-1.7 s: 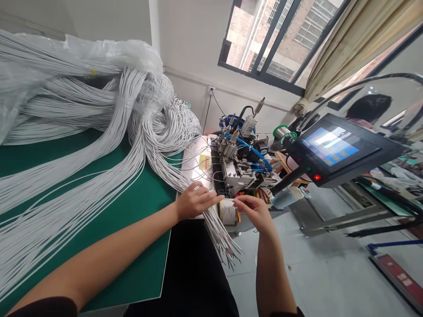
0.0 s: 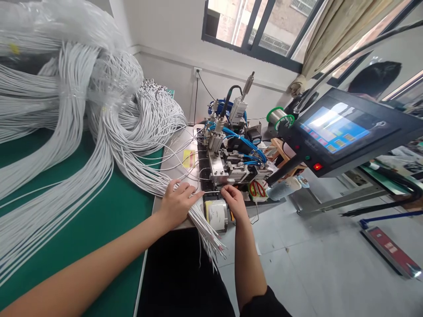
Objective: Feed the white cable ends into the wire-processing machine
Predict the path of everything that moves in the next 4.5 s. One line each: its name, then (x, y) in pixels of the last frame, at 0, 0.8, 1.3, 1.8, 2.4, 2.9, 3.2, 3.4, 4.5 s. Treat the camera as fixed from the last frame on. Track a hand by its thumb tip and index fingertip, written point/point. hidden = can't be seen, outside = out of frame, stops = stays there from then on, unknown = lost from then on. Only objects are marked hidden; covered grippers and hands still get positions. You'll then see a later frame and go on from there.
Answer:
bundle of white cables: (192, 210) (191, 210) (188, 208) (192, 219) (188, 216) (191, 213) (192, 211) (191, 210) (192, 216)
single white cable: hidden hidden (210, 230) (220, 213) (217, 202) (212, 195) (211, 195) (210, 193) (205, 196)
left hand: (191, 196)/(203, 192) (190, 200)/(199, 196) (190, 201)/(198, 197) (200, 212)/(210, 203) (199, 211)/(208, 202) (195, 199)/(204, 197) (194, 199)/(202, 196) (193, 199)/(200, 196) (193, 205)/(203, 205)
right hand: (222, 190)/(224, 195) (224, 194)/(225, 199) (219, 237)/(217, 242) (230, 214)/(226, 215) (230, 194)/(225, 196) (223, 190)/(224, 196) (222, 192)/(224, 197) (221, 192)/(224, 197) (232, 228)/(230, 233)

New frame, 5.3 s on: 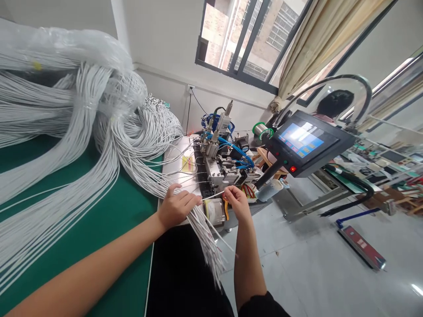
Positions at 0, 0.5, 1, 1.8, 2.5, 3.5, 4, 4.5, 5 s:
single white cable: (212, 196) (212, 196) (209, 194) (206, 188) hidden hidden hidden hidden hidden
single white cable: hidden hidden hidden hidden (212, 201) (210, 194) (208, 193) (208, 193) (203, 183)
left hand: (199, 201)/(202, 199) (195, 202)/(201, 203) (193, 197)/(200, 194) (189, 200)/(197, 196) (192, 199)/(205, 196) (197, 196)/(203, 197) (195, 195)/(202, 194) (191, 197)/(198, 196) (191, 197)/(199, 195)
right hand: (226, 190)/(225, 194) (224, 188)/(224, 193) (218, 191)/(220, 197) (224, 197)/(224, 203) (221, 203)/(221, 208) (220, 189)/(220, 192) (217, 190)/(220, 196) (219, 192)/(220, 197) (221, 229)/(224, 234)

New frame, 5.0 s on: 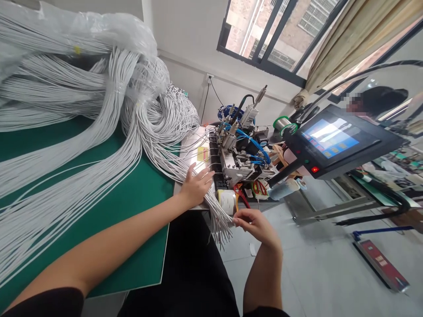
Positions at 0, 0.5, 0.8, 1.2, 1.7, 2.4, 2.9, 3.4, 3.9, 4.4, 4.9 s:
single white cable: (225, 214) (227, 188) (225, 187) (226, 187) (223, 184) (220, 183) (220, 180) hidden hidden hidden hidden
single white cable: hidden hidden hidden hidden hidden hidden hidden (224, 196) (227, 186) (226, 183) (223, 183)
left hand: (206, 185)/(213, 184) (211, 191)/(217, 190) (214, 187)/(210, 189) (213, 186)/(209, 190) (211, 183)/(212, 185) (205, 184)/(208, 187) (207, 183)/(212, 183) stops
right hand: (234, 219)/(235, 224) (236, 186)/(235, 190) (238, 184)/(237, 188) (237, 182)/(236, 186) (234, 182)/(233, 185) (231, 183)/(232, 189) (236, 207)/(235, 208) (233, 207)/(233, 207) (238, 185)/(237, 187) (235, 181)/(234, 185) (231, 183)/(233, 188)

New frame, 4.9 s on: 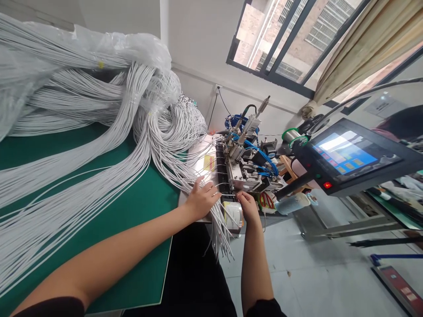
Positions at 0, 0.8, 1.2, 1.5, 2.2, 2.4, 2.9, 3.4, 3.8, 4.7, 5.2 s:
single white cable: (229, 195) (228, 196) (224, 186) hidden hidden hidden hidden hidden hidden hidden hidden
single white cable: hidden hidden hidden (224, 223) (232, 208) (232, 204) (232, 197) (228, 195) (228, 195) (227, 196) (223, 187)
left hand: (216, 194)/(220, 195) (212, 195)/(215, 197) (211, 196)/(217, 194) (213, 195)/(219, 193) (218, 199)/(219, 201) (219, 199)/(219, 201) (219, 197)/(224, 198) (217, 194)/(221, 195) (216, 194)/(219, 195) (209, 196)/(212, 198) (208, 195)/(213, 195)
right hand: (237, 195)/(239, 201) (241, 198)/(242, 204) (244, 218)/(242, 222) (233, 231)/(231, 236) (244, 212)/(242, 217) (244, 204)/(242, 208) (241, 195)/(240, 200) (237, 194)/(239, 200) (237, 195)/(239, 201) (238, 196)/(238, 202) (238, 222)/(235, 227)

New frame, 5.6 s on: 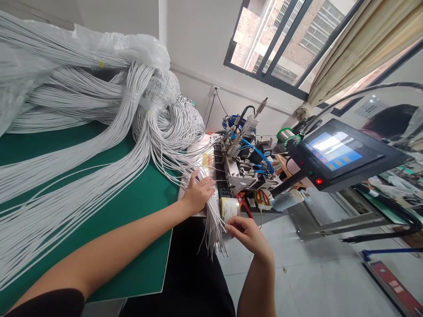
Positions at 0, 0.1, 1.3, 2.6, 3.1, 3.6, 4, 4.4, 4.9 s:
single white cable: (220, 219) (221, 218) (230, 194) (225, 191) (221, 180) hidden hidden hidden hidden
single white cable: hidden hidden hidden hidden hidden (224, 206) (231, 198) stops
left hand: (209, 190)/(213, 193) (209, 191)/(214, 194) (216, 192)/(219, 193) (208, 192)/(211, 193) (213, 194)/(217, 195) (217, 196)/(218, 197) (217, 196)/(227, 195) (220, 201)/(223, 198) (215, 195)/(214, 198)
right hand: (227, 225)/(228, 232) (228, 223)/(229, 230) (242, 187)/(240, 191) (235, 192)/(236, 199) (244, 198)/(243, 204) (228, 214)/(223, 206) (238, 203)/(236, 199) (245, 197)/(242, 194) (242, 195)/(238, 193)

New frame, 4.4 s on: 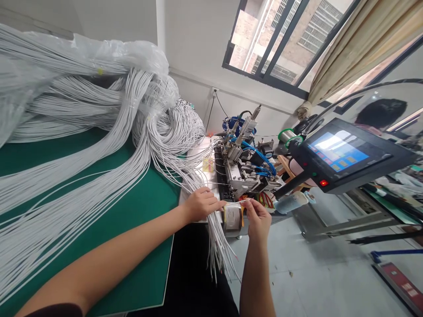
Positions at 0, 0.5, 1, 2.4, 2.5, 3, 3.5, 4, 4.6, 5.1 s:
bundle of white cables: (212, 215) (211, 213) (212, 210) (213, 209) (213, 209) (213, 208) (212, 205) (211, 209) (211, 212) (212, 213)
single white cable: (233, 203) (231, 203) (228, 200) (226, 196) (227, 196) (226, 195) hidden hidden hidden hidden
left hand: (222, 207)/(224, 203) (216, 200)/(215, 203) (214, 197)/(214, 201) (213, 196)/(218, 195) (213, 196)/(218, 195) (211, 196)/(216, 196) (207, 198)/(214, 193) (213, 195)/(220, 198) (216, 197)/(219, 198) (219, 202)/(226, 201)
right hand: (247, 202)/(244, 199) (244, 200)/(240, 197) (242, 198)/(237, 196) (236, 195)/(238, 200) (236, 195)/(238, 200) (242, 197)/(242, 204) (244, 206)/(242, 210) (233, 217)/(231, 218) (236, 219)/(232, 213) (242, 208)/(239, 206)

